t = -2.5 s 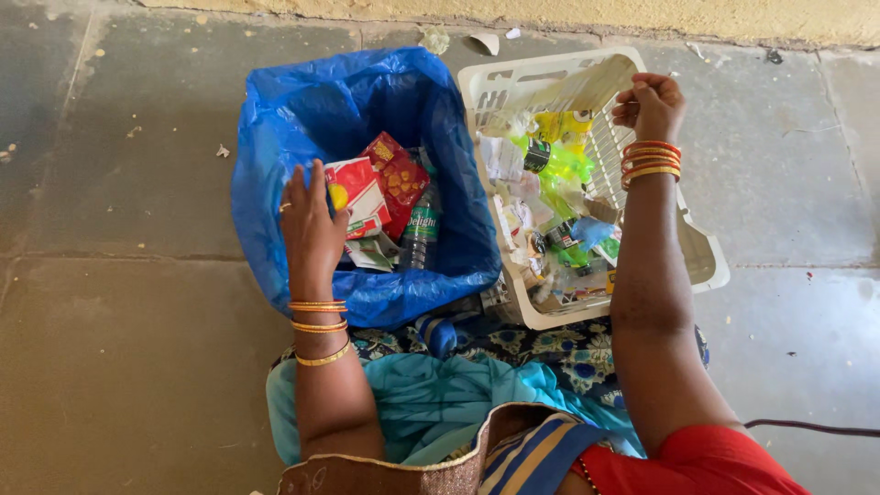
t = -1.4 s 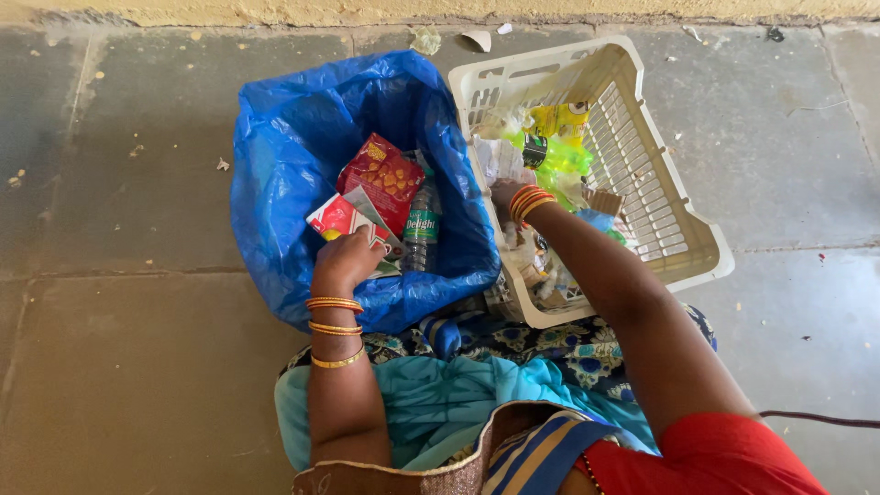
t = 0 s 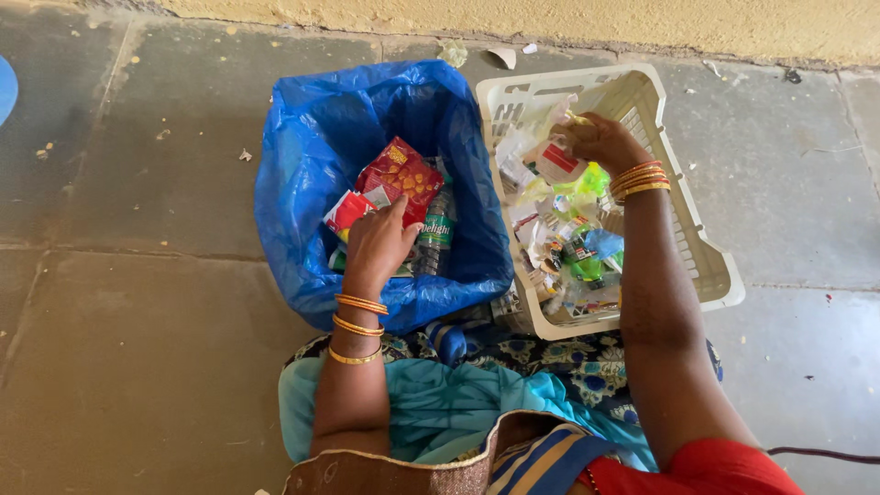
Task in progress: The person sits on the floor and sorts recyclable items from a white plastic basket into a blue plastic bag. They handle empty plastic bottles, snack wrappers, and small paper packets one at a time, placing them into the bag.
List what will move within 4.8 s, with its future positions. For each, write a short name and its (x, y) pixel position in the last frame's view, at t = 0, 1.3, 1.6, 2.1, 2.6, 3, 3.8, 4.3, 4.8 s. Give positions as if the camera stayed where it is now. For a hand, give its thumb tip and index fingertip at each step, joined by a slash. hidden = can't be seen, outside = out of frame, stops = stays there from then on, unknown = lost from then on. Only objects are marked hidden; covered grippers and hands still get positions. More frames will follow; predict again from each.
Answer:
small clear plastic packet: hidden hidden hidden hidden (508, 237) (465, 228) (362, 225) (371, 212) (371, 212)
pale yellow crumpled plastic scrap: (571, 121) (601, 102) (590, 109) (569, 114) (522, 170) (552, 128) (564, 111) (482, 212) (429, 199)
brown cardboard piece: hidden hidden hidden (581, 151) (570, 160) (561, 168) (578, 156) (526, 232) (557, 185)
white paper strip: hidden hidden hidden hidden (506, 192) (538, 141) (555, 131) (491, 228) (528, 162)
left hand: (419, 226)/(401, 197) (446, 212)/(435, 195) (447, 213)/(436, 196) (475, 219)/(467, 195) (484, 230)/(495, 204) (451, 215)/(457, 188) (354, 203)/(335, 177) (467, 212)/(468, 207) (415, 196)/(415, 210)
right hand: (569, 152)/(565, 123) (604, 122)/(607, 100) (601, 124)/(600, 109) (567, 138)/(570, 115) (513, 198)/(503, 178) (543, 149)/(544, 132) (561, 128)/(566, 132) (495, 232)/(483, 216) (533, 167)/(524, 150)

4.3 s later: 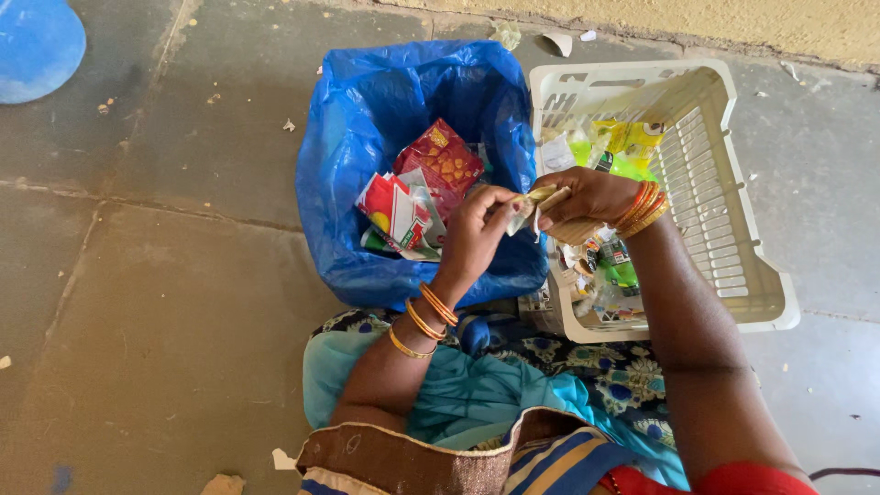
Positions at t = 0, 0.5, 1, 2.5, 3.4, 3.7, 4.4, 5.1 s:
pale yellow crumpled plastic scrap: (531, 203) (479, 185) (424, 144) (409, 145) stops
brown cardboard piece: (573, 228) (613, 182) (615, 176) (509, 202) (439, 239) stops
white paper strip: (538, 220) (585, 157) (587, 149) (586, 129) (529, 198) (519, 185) (455, 193) (454, 220)
small beige card scrap: hidden hidden hidden (630, 126) (569, 177) (574, 165) (588, 133) (546, 194)
left hand: (517, 201)/(518, 196) (467, 180)/(465, 194) (446, 174)/(425, 144) (494, 208)/(499, 202) (529, 212)/(525, 191) (491, 198)/(501, 198) (455, 189)/(448, 210) (539, 212)/(537, 202)
right hand: (542, 224)/(530, 208) (589, 162)/(582, 143) (590, 154)/(589, 141) (600, 129)/(604, 116) (540, 193)/(540, 185) (566, 146)/(545, 145) (584, 138)/(580, 126) (549, 200)/(540, 188)

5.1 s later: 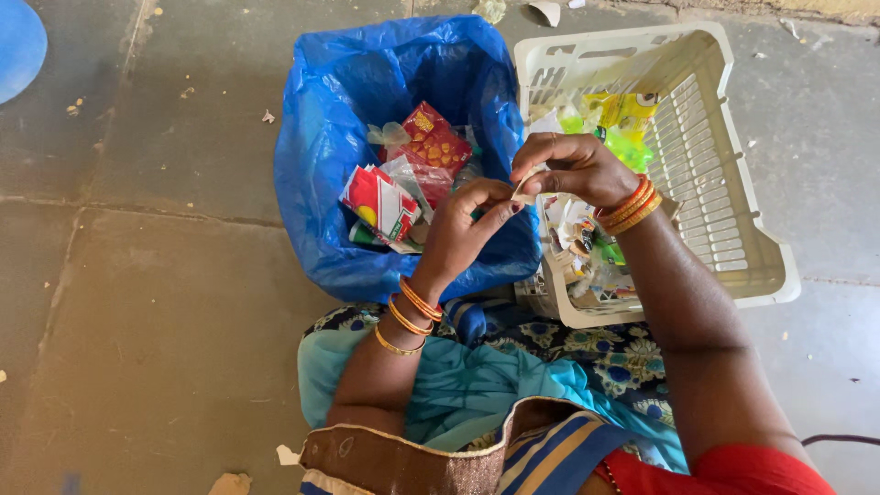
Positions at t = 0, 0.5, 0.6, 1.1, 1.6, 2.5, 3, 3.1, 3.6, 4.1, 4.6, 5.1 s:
green soda bottle with black cap: (617, 144) (617, 144) (617, 144) (617, 144) (596, 149) (584, 166) (643, 129) (639, 113) (539, 109) (383, 134) (385, 118) (385, 118)
small beige card scrap: (527, 184) (452, 168) (424, 179) hidden hidden hidden hidden hidden hidden hidden hidden hidden
left hand: (520, 203)/(518, 193) (445, 179)/(436, 175) (418, 181)/(410, 181) (395, 195)/(372, 172) (411, 196)/(388, 177) (414, 195)/(396, 172) (415, 194)/(397, 173) (418, 192)/(400, 170) (458, 183)/(434, 146) (411, 154)/(354, 111) (390, 148)/(344, 120) (403, 155)/(365, 125)
right hand: (530, 190)/(520, 178) (608, 89)/(592, 90) (618, 76)/(607, 75) (615, 116)/(616, 106) (589, 168)/(598, 141) (564, 193)/(580, 159) (628, 150)/(668, 127) (636, 121)/(654, 117) (546, 138)/(562, 85) (543, 126)/(550, 85) (592, 157)/(594, 144) (570, 195)/(584, 131)

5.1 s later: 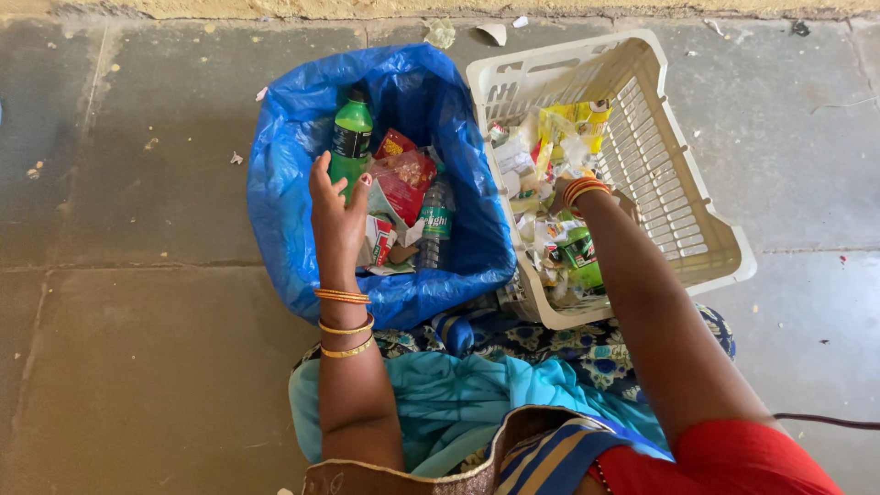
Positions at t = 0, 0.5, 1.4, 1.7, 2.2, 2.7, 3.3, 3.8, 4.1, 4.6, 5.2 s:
green soda bottle with black cap: (577, 247) (588, 143) (496, 102) (431, 197) (350, 159) (380, 201) (346, 231) stops
clear plastic bag: hidden hidden hidden hidden hidden hidden hidden hidden (525, 120) (537, 116) (534, 164)
white wrapper with green label: hidden hidden hidden hidden hidden hidden hidden hidden (595, 89) (622, 70) (585, 83)
left hand: (368, 177)/(325, 151) (372, 180)/(337, 150) (459, 212)/(386, 130) (470, 226)/(390, 138) (382, 197)/(336, 169) (394, 203)/(359, 176) (415, 207)/(385, 177) (418, 208)/(387, 179) (421, 210)/(395, 183) (460, 213)/(447, 190) (509, 231)/(510, 187)
right hand: (537, 194)/(543, 131) (580, 127)/(613, 81) (562, 73)/(510, 80) (473, 137)/(434, 162) (571, 91)/(569, 96) (525, 193)/(539, 177) (507, 229)/(502, 200) (526, 170)/(528, 163) (567, 118)/(563, 119) (585, 105)/(586, 87) (565, 140)/(565, 121)

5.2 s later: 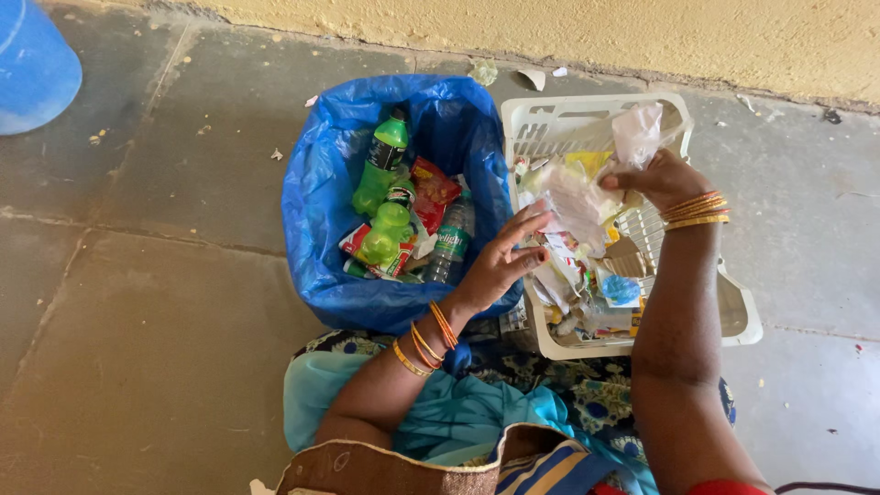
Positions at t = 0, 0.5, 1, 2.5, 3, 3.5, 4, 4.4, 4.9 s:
clear plastic bag: (575, 201) (549, 184) (435, 194) (438, 200) (438, 200) hidden hidden hidden hidden
white wrapper with green label: (637, 133) (661, 130) (690, 114) (520, 226) (504, 225) (378, 179) (370, 157) hidden hidden
yellowish tape strip: (589, 216) (596, 221) (624, 206) hidden (568, 250) (606, 203) (627, 172) (554, 196) (516, 216)
thin clear plastic scrap: hidden hidden hidden (541, 186) (564, 171) (676, 108) (684, 111) (624, 105) (595, 114)
left hand: (546, 255)/(553, 215) (502, 230)/(506, 200) (384, 184)/(360, 152) (526, 251)/(523, 214) (494, 224)/(501, 224) (362, 190)/(373, 160) (400, 190)/(383, 160) (517, 248)/(489, 187) (489, 223)/(497, 226)
right hand: (609, 183)/(611, 165) (630, 163)/(626, 148) (644, 146)/(639, 141) (548, 233)/(545, 231) (560, 205)/(563, 211) (652, 130)/(638, 131) (666, 127)/(641, 120) (617, 135)/(589, 132) (589, 144)/(557, 146)

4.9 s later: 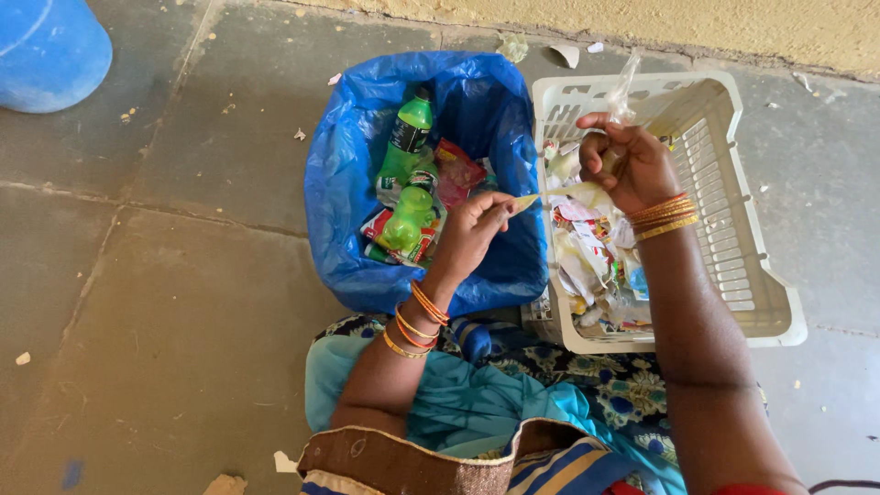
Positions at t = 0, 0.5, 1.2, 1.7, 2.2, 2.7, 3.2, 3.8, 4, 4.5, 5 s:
yellowish tape strip: (536, 198) (441, 173) (392, 141) (381, 122) hidden hidden hidden hidden hidden hidden hidden
thin clear plastic scrap: (623, 89) (670, 76) hidden hidden hidden hidden hidden hidden hidden hidden hidden
large transparent plastic pouch: hidden hidden hidden hidden hidden (578, 178) (600, 182) (600, 148) (606, 148) (595, 157) (613, 152)
bunch of blue, green and white wrappers: hidden hidden hidden hidden hidden (598, 200) (632, 142) (670, 148) (672, 155) (670, 157) hidden
left hand: (508, 206)/(516, 209) (425, 167)/(432, 154) (390, 156)/(391, 138) (387, 151)/(389, 129) (405, 154)/(392, 131) (607, 335)/(622, 301) (595, 321)/(595, 319) (571, 222)/(577, 197) (586, 240)/(593, 201) (588, 238)/(590, 193) (580, 225)/(585, 190)
right hand: (615, 122)/(582, 125) (634, 116)/(627, 93) (606, 130)/(598, 131) (526, 229)/(530, 206) (535, 220)/(540, 203) (604, 177)/(612, 154) (646, 145)/(650, 130) (661, 144)/(665, 135) (657, 147)/(661, 137) (657, 154)/(662, 143) (656, 161)/(668, 133)

